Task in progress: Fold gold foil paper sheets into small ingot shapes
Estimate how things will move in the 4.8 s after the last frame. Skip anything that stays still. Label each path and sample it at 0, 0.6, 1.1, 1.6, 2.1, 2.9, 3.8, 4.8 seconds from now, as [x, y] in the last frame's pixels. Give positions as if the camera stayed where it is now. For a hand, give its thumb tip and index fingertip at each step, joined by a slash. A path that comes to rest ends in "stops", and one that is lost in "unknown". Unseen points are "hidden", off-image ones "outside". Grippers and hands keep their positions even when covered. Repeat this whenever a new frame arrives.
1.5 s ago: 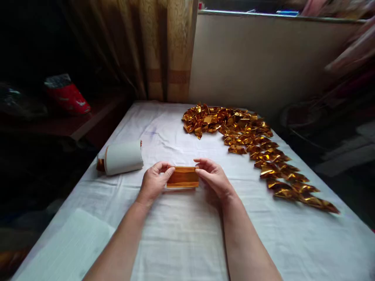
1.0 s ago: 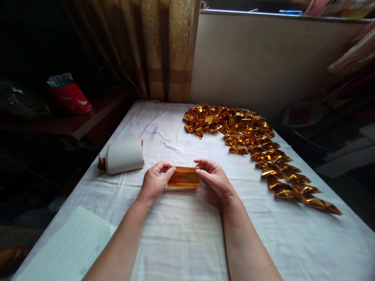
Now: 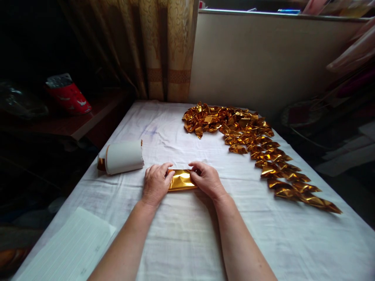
left hand: [171, 172]/[172, 166] [171, 173]/[173, 173] [176, 182]/[173, 173] [177, 186]/[173, 174] [177, 188]/[173, 174] [180, 189]/[173, 173] [168, 192]/[173, 173] [167, 191]/[173, 173]
right hand: [194, 174]/[188, 167] [193, 174]/[188, 175] [190, 176]/[187, 175] [184, 184]/[187, 176] [190, 190]/[186, 176] [192, 190]/[186, 176] [180, 187]/[185, 179] [204, 182]/[193, 175]

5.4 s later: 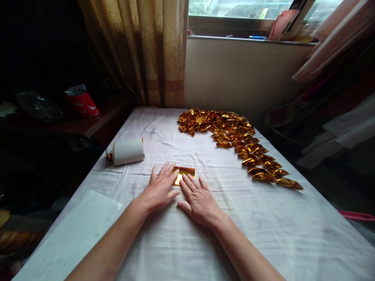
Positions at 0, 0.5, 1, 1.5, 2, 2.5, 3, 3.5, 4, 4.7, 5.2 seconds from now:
left hand: [176, 191]/[179, 171] [187, 207]/[183, 184] [182, 204]/[180, 185] [171, 192]/[173, 185] [180, 185]/[177, 185] [180, 182]/[178, 183] [174, 180]/[173, 182] [172, 179]/[171, 183] stops
right hand: [178, 202]/[179, 181] [190, 201]/[191, 181] [184, 201]/[183, 185] [186, 199]/[186, 186] [187, 188]/[188, 185] [189, 182]/[186, 181] [193, 178]/[191, 180] [193, 177]/[193, 181] stops

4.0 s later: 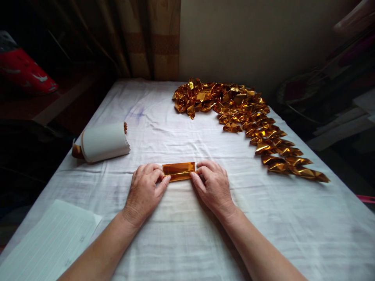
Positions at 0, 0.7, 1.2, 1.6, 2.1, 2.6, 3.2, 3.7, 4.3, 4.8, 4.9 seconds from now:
left hand: [167, 177]/[164, 182] [167, 176]/[163, 182] [167, 176]/[164, 182] [167, 176]/[163, 182] [166, 176]/[162, 178] [168, 176]/[169, 175] [172, 178]/[168, 176] [171, 178]/[171, 176] [191, 201]/[191, 179] [172, 196]/[179, 182] [169, 197]/[176, 182]
right hand: [193, 172]/[196, 177] [192, 171]/[196, 177] [191, 171]/[196, 177] [192, 171]/[196, 177] [193, 171]/[193, 169] [191, 172]/[190, 172] [185, 172]/[191, 173] [193, 172]/[191, 172] stops

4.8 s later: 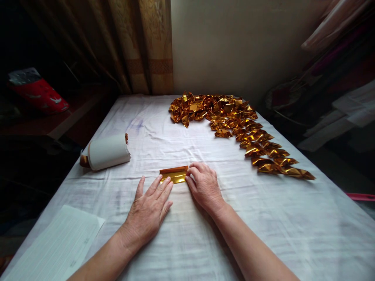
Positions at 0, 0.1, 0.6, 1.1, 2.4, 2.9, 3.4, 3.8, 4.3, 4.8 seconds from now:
gold foil paper sheet: [175, 175] [174, 175] [174, 175] [174, 173] [175, 176] [175, 178] [175, 169] [161, 175] [166, 177] [169, 188]
left hand: [169, 199]/[175, 185] [166, 199]/[173, 185] [161, 201]/[167, 185] [163, 200]/[167, 185] [161, 200]/[164, 186] [160, 201]/[164, 185] [156, 201]/[165, 186] [162, 203]/[163, 181] [153, 191]/[156, 186] [151, 196]/[157, 192]
right hand: [187, 175]/[187, 176] [187, 175]/[187, 175] [187, 175]/[186, 176] [168, 201]/[164, 182] [192, 175]/[188, 170] [192, 182]/[189, 179] [190, 175]/[191, 171] [178, 190]/[173, 183] [172, 195]/[162, 184] [185, 185]/[177, 173]

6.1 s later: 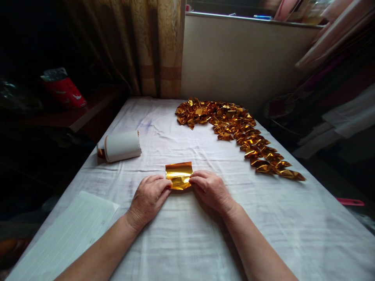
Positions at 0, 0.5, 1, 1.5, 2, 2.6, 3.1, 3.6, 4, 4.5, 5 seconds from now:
left hand: [168, 189]/[171, 184] [169, 185]/[171, 184] [168, 197]/[173, 184] unknown
right hand: [194, 181]/[189, 184] [191, 181]/[189, 183] [190, 178]/[190, 181] [190, 179]/[190, 182] [190, 179]/[190, 181] [190, 178]/[190, 181] [191, 178]/[189, 173] [191, 178]/[190, 179] stops

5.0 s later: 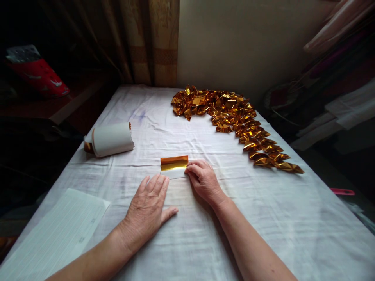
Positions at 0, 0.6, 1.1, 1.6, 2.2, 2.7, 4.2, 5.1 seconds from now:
gold foil paper sheet: [174, 167] [174, 164] [174, 167] [176, 168] [176, 169] [176, 167] [180, 177] [176, 175]
left hand: [177, 207]/[169, 180] [175, 204]/[167, 179] [173, 204]/[166, 180] [169, 200]/[166, 181] [163, 184]/[162, 178] [159, 178]/[161, 178] [176, 198]/[179, 178] [174, 193]/[177, 177]
right hand: [189, 171]/[185, 174] [174, 190]/[167, 176] [190, 192]/[186, 172] [190, 181]/[188, 166] [185, 179]/[186, 169] [189, 177]/[186, 176] [198, 173]/[191, 161] [190, 188]/[181, 183]

